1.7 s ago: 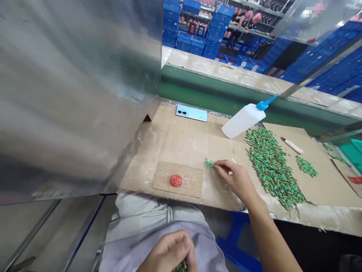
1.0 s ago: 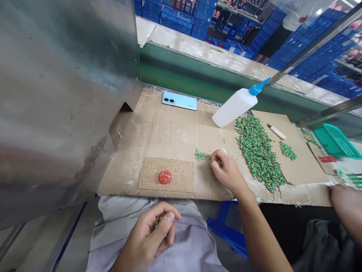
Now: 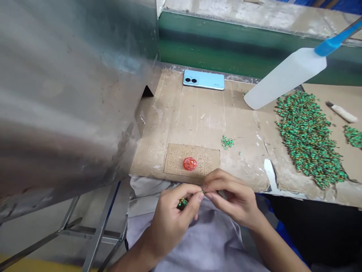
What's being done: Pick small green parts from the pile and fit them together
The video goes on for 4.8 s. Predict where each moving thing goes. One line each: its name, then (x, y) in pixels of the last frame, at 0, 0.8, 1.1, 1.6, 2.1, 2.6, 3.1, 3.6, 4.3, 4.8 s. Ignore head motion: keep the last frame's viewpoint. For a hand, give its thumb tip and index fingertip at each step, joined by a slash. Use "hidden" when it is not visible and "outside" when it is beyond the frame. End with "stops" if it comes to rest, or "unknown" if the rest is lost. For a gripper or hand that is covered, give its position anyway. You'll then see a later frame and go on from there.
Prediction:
handful of green and gold parts: (182, 202) (175, 194) (165, 195) (172, 192) (179, 189) (173, 192) (185, 193) (187, 193) (182, 193) (176, 200)
small green pin part: (203, 193) (195, 163) (194, 162) (193, 162) (192, 164) (218, 160) (218, 163) (214, 155) (220, 160) (198, 198)
left hand: (201, 192)/(205, 201) (178, 182)/(178, 189) (182, 184)/(184, 190) (181, 186)/(172, 193) (178, 186)/(185, 183) (181, 191)/(181, 193) (188, 186)/(188, 189) (189, 188)/(190, 189) (192, 189)/(191, 189) (193, 195)/(190, 194)
right hand: (206, 193)/(203, 193) (199, 163)/(197, 167) (198, 163)/(196, 167) (197, 164)/(196, 168) (196, 165)/(195, 168) (220, 164)/(219, 168) (221, 165)/(219, 167) (217, 156)/(216, 159) (223, 164)/(221, 169) (198, 195)/(199, 202)

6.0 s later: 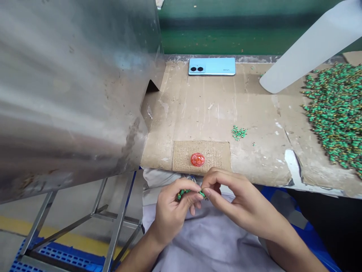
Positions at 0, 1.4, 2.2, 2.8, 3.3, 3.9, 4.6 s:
handful of green and gold parts: (182, 194) (182, 199) (198, 187) (203, 193) (195, 197) (189, 195) (187, 190)
small green pin part: hidden hidden hidden hidden (220, 190) (208, 192) (207, 159)
left hand: (202, 191)/(200, 193) (195, 195)/(200, 197) (204, 187)/(202, 181) (206, 189)/(209, 188) (214, 191)/(219, 194) (208, 188)/(207, 197) (200, 185)/(206, 183)
right hand: (203, 189)/(205, 200) (209, 196)/(201, 199) outside (253, 141)/(251, 145) (224, 190)/(223, 196) (213, 195)/(210, 198) (212, 162)/(210, 166)

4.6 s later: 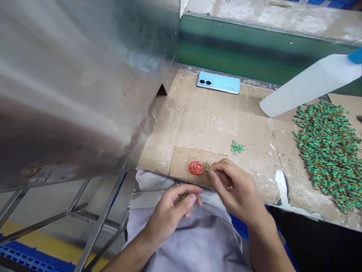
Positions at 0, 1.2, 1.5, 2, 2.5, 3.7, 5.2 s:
handful of green and gold parts: (183, 197) (185, 197) (184, 195) (184, 194) (187, 191) (175, 206) (173, 216)
small green pin part: (206, 169) (222, 161) (222, 164) (222, 164) (221, 189) (199, 207) (201, 215)
left hand: (197, 194)/(202, 193) (198, 193)/(200, 182) (198, 191)/(201, 182) (197, 190)/(200, 180) (196, 191)/(198, 194) (207, 210)/(202, 208) (203, 217)/(202, 211)
right hand: (211, 173)/(209, 176) (226, 163)/(225, 166) (225, 165)/(223, 169) (226, 166)/(226, 170) (222, 190)/(224, 194) (202, 206)/(203, 212) (207, 220)/(204, 223)

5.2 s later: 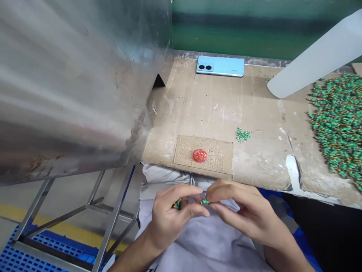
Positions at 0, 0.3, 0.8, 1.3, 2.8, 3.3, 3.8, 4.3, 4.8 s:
handful of green and gold parts: (177, 204) (177, 207) (185, 198) (180, 202) (187, 192) (186, 191) (186, 185) stops
small green pin part: (205, 202) (206, 198) (223, 183) hidden hidden hidden hidden hidden hidden
small green pin part: hidden hidden hidden hidden (206, 184) (207, 188) (210, 156) (201, 154) (229, 144)
left hand: (208, 204)/(206, 198) (204, 199)/(209, 197) (204, 188)/(205, 186) (200, 181)/(197, 176) (206, 185)/(206, 196) (206, 187)/(206, 199) (200, 177)/(204, 176) (200, 178)/(202, 167) (199, 178)/(201, 168)
right hand: (212, 207)/(208, 210) (214, 200)/(210, 207) (233, 182)/(231, 185) (306, 139)/(305, 135) (214, 186)/(205, 188) (209, 192)/(207, 192) (216, 157)/(213, 161) (205, 155)/(201, 156) (232, 146)/(230, 149)

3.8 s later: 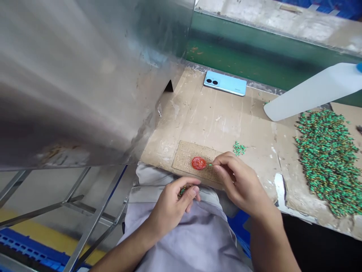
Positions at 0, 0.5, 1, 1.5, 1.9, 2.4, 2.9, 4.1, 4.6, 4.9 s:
handful of green and gold parts: (183, 191) (183, 192) (183, 191) (181, 191) (183, 192) (183, 193) (190, 196) (185, 192) (179, 200) (180, 200)
small green pin part: (210, 165) (201, 163) (228, 156) (224, 160) (229, 160) (222, 165) (229, 180) (207, 194) (201, 198) (201, 198)
left hand: (198, 185)/(200, 184) (197, 186)/(199, 175) (196, 185)/(198, 176) (197, 184)/(197, 175) (198, 186)/(197, 174) (199, 188)/(197, 174) (204, 195)/(204, 189) (202, 194)/(199, 196) (203, 199)/(201, 197) (204, 198)/(201, 198)
right hand: (216, 167)/(213, 170) (205, 163)/(201, 164) (231, 159)/(229, 161) (226, 161)/(225, 164) (231, 162)/(230, 165) (224, 166)/(223, 168) (230, 180)/(229, 185) (208, 196)/(209, 199) (205, 195)/(205, 203) (206, 197)/(205, 205)

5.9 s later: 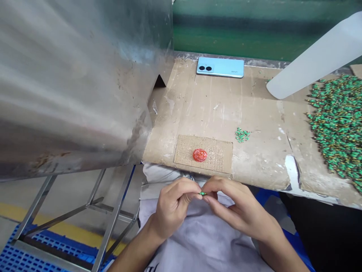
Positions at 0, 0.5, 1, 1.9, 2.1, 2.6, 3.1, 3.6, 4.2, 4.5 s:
handful of green and gold parts: hidden hidden (179, 197) hidden hidden (180, 208) (183, 203) (184, 203) (183, 201) (182, 200)
small green pin part: (203, 193) (203, 194) (204, 195) (205, 199) (206, 200) (206, 202) (202, 197) (201, 199) (203, 198) (200, 197)
left hand: (198, 191)/(203, 196) (197, 191)/(204, 198) (204, 196)/(203, 196) (208, 204)/(205, 200) (208, 203)/(207, 205) (213, 206)/(211, 201) (199, 198)/(207, 199) (200, 200)/(200, 205) (204, 202)/(204, 197) (205, 206)/(197, 199)
right hand: (206, 199)/(202, 199) (205, 198)/(206, 200) (206, 198)/(201, 196) (209, 202)/(203, 202) (209, 202)/(203, 202) (214, 204)/(206, 207) (213, 199)/(203, 202) (207, 202)/(204, 204) (209, 203)/(206, 206) (206, 203)/(203, 206)

